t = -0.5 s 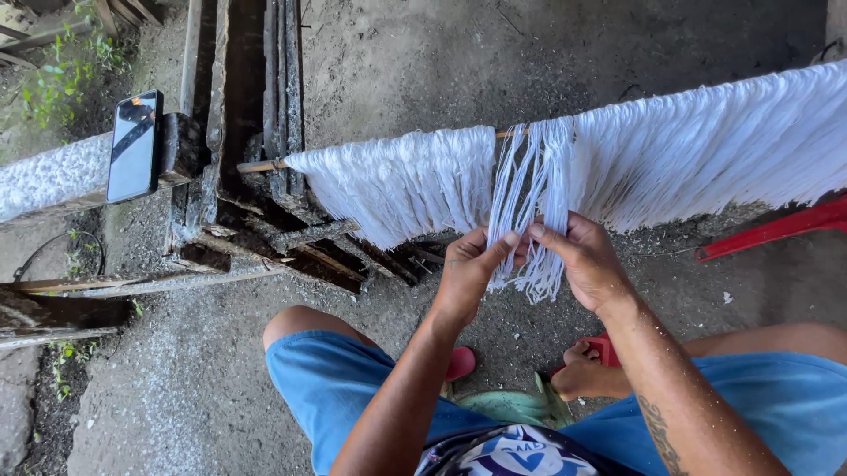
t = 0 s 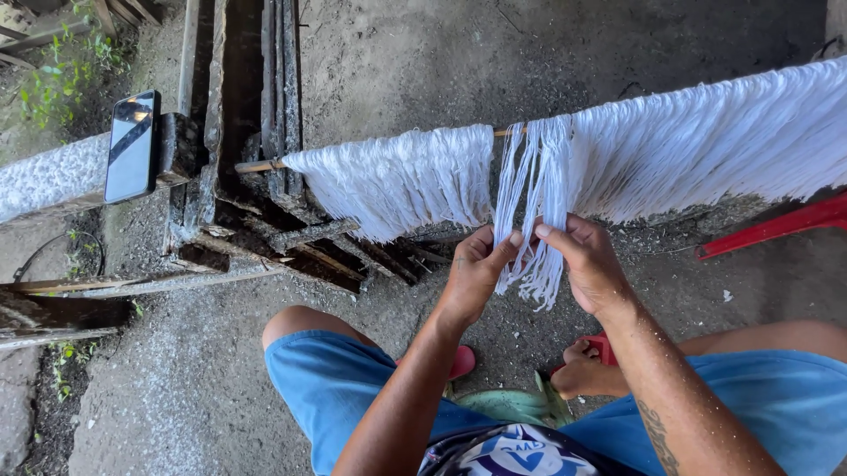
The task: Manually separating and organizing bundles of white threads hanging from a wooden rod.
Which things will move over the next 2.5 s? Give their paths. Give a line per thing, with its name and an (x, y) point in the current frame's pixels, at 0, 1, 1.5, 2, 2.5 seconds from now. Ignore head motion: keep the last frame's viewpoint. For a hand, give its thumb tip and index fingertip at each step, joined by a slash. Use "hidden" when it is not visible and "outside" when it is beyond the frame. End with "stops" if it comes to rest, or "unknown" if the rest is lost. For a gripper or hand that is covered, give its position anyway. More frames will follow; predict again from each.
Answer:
thin bundle of white threads: (511, 198) (511, 202) (501, 200) (506, 197) (504, 219)
thick bundle of white threads: (553, 205) (565, 202) (558, 202) (578, 200) (574, 193)
left hand: (526, 230)/(522, 246) (537, 246)/(532, 248) (520, 234)/(513, 237) (515, 215)/(516, 223) (505, 268)/(512, 271)
right hand: (532, 223)/(530, 226) (548, 236)/(553, 229) (540, 232)/(544, 232) (564, 225)/(572, 223) (583, 229)/(576, 230)

